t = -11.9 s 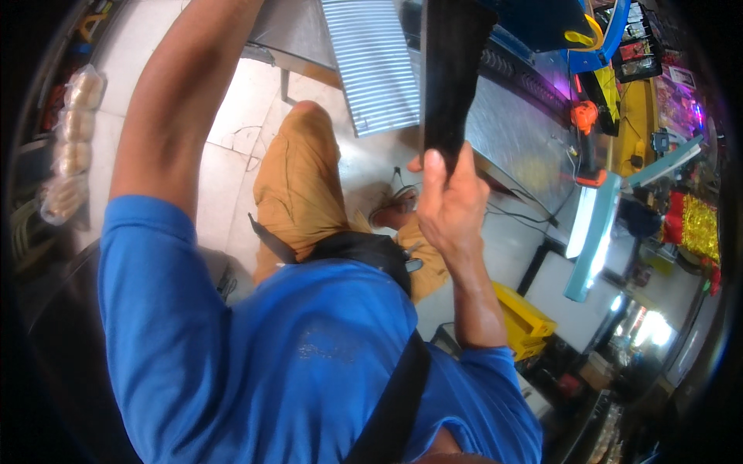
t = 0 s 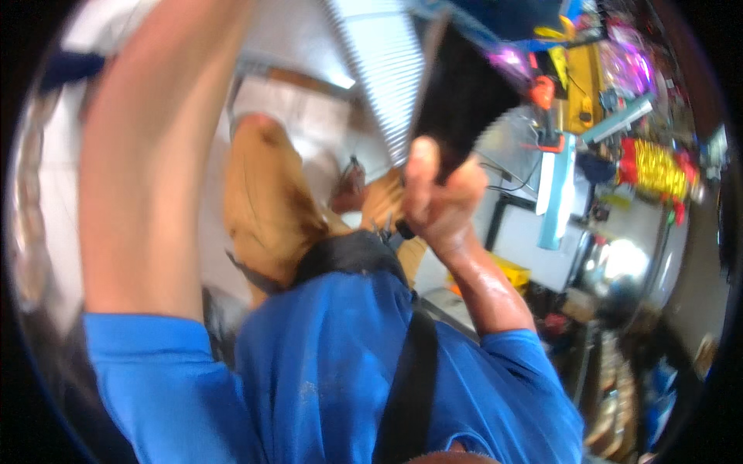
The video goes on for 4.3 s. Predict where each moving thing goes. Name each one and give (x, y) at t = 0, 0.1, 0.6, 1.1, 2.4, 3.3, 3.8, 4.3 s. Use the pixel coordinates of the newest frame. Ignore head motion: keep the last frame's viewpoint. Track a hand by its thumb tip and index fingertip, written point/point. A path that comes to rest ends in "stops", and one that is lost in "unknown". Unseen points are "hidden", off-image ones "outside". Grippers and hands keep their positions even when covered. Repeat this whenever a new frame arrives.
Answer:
blue-and-white striped long strip: hidden (333, 23) (318, 12) (297, 16) (355, 2) stops
black cleaver: (453, 116) (416, 101) (363, 91) (361, 118) (498, 90) stops
right hand: (411, 145)/(425, 116) (402, 141)/(420, 116) (380, 139)/(393, 138) (375, 143)/(385, 131) (427, 223)/(427, 217) (372, 202)/(379, 185) (374, 199)/(383, 182) (391, 282)/(395, 266)

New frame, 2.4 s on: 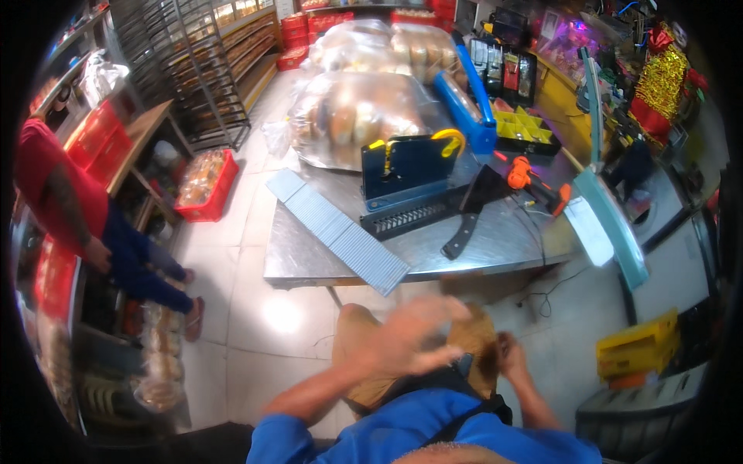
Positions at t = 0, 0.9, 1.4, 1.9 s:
left hand: (450, 347)/(454, 305) (479, 361)/(474, 343) (483, 358)/(476, 334) (486, 400)/(490, 369)
right hand: (500, 339)/(500, 334) (459, 343)/(462, 328) (460, 340)/(465, 324) (501, 403)/(505, 389)

